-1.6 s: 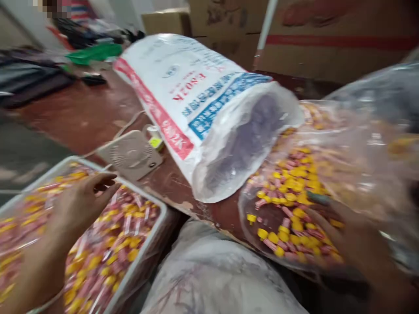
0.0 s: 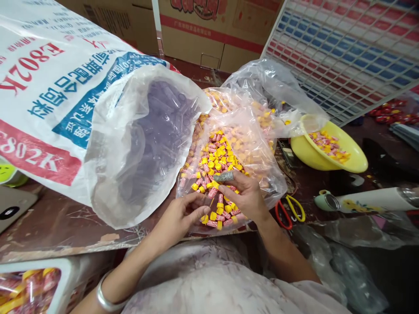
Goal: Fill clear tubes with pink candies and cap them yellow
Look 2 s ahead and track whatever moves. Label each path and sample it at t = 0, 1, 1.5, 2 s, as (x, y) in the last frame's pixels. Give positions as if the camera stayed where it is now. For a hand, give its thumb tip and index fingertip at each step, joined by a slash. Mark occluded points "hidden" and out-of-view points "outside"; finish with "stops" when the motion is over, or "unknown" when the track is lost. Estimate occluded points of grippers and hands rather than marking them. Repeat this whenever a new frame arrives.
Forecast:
clear candy tubes with yellow caps: (206, 201) (199, 170) (200, 191) (201, 186)
left hand: (212, 207)/(211, 206) (204, 177)/(209, 176) (213, 194)/(209, 199) (216, 190)/(214, 192)
right hand: (218, 186)/(215, 181) (221, 168)/(220, 170) (213, 180)/(213, 177) (201, 206)/(208, 182)

